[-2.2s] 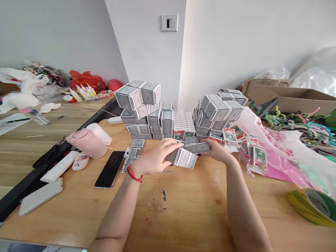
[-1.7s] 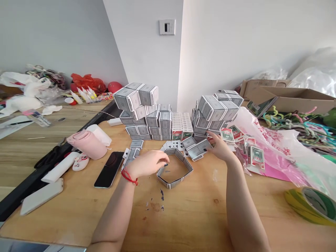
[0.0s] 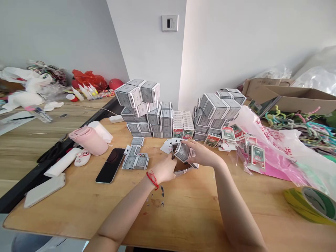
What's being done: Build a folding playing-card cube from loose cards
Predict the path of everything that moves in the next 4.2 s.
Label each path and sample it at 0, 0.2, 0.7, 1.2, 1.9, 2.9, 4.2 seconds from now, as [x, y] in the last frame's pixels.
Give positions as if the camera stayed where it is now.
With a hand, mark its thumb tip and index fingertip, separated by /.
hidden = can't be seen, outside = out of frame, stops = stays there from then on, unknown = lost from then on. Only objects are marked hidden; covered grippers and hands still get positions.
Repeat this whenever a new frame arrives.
folding ring of taped playing cards: [183, 167] [181, 166] [175, 167] stops
hinged playing-card panel section: [182, 151] [180, 150] [180, 155] [178, 158] [177, 158] [178, 160] [178, 156]
left hand: [175, 175]/[179, 166] [179, 175]/[179, 165] [177, 173]/[170, 156] [177, 175]/[171, 156] [177, 175]/[172, 157] [177, 175]/[171, 157] [174, 173]/[168, 161]
right hand: [187, 161]/[180, 141] [182, 160]/[177, 144] [187, 163]/[172, 152] [188, 163]/[170, 154] [185, 166]/[170, 154] [187, 167]/[170, 159] [178, 168]/[168, 160]

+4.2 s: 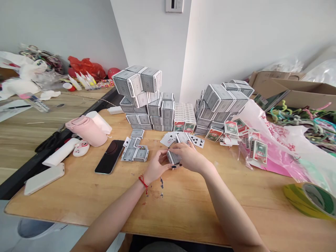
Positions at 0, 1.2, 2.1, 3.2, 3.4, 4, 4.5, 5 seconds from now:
folding ring of taped playing cards: [173, 160] [173, 161] [173, 160] [175, 160] [181, 158] [174, 149] stops
hinged playing-card panel section: [178, 149] [180, 147] [180, 146] [179, 151] [186, 150] [178, 140] [182, 139] [181, 139]
left hand: [173, 166]/[168, 154] [176, 168]/[172, 152] [175, 168]/[171, 150] [175, 167]/[171, 152] [173, 167]/[171, 151] [164, 154]/[162, 141] [164, 153]/[165, 147] [164, 152]/[164, 151]
right hand: [178, 161]/[168, 153] [179, 161]/[174, 160] [178, 160]/[169, 155] [176, 156]/[171, 152] [190, 144]/[188, 142] [187, 148]/[187, 138] [184, 153]/[188, 135] [183, 155]/[183, 143]

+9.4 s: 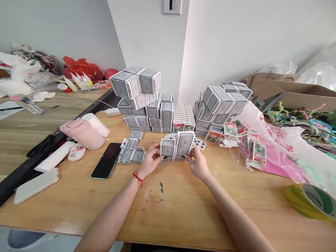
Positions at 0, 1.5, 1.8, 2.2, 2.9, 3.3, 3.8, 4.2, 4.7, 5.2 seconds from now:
right hand: [187, 157]/[190, 155] [184, 158]/[185, 155] [185, 157]/[185, 156] [185, 157]/[185, 156] [186, 155]/[184, 152] [186, 155]/[185, 153] [187, 156]/[186, 154] [187, 157]/[187, 156] [187, 158]/[185, 156] [190, 158]/[187, 158]

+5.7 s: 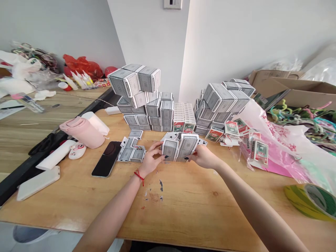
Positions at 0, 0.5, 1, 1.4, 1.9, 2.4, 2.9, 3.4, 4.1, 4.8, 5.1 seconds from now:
folding ring of taped playing cards: [177, 152] [177, 152] [175, 151] [175, 151] [175, 151] [175, 151] [176, 151] [177, 152] [171, 157] stops
hinged playing-card panel section: [186, 143] [185, 142] [184, 143] [183, 143] [183, 143] [184, 143] [184, 143] [183, 140] [180, 140] stops
left hand: [165, 156]/[163, 158] [163, 152]/[164, 145] [165, 153]/[162, 156] [164, 153]/[163, 154] [163, 153]/[163, 153] [164, 153]/[163, 151] [164, 155]/[164, 153] [171, 162]/[165, 142] [170, 162]/[166, 149] [170, 162]/[170, 152] [170, 162]/[169, 150]

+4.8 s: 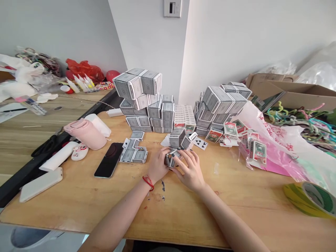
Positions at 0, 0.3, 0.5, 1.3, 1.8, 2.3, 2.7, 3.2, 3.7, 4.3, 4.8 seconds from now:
right hand: [176, 167]/[173, 158] [179, 166]/[176, 156] [178, 165]/[177, 160] [182, 163]/[178, 159] [182, 162]/[182, 156] [180, 164]/[183, 158] [180, 163]/[181, 158] [180, 163]/[180, 158] [177, 161]/[179, 152] [177, 160]/[178, 153] [180, 160]/[178, 159]

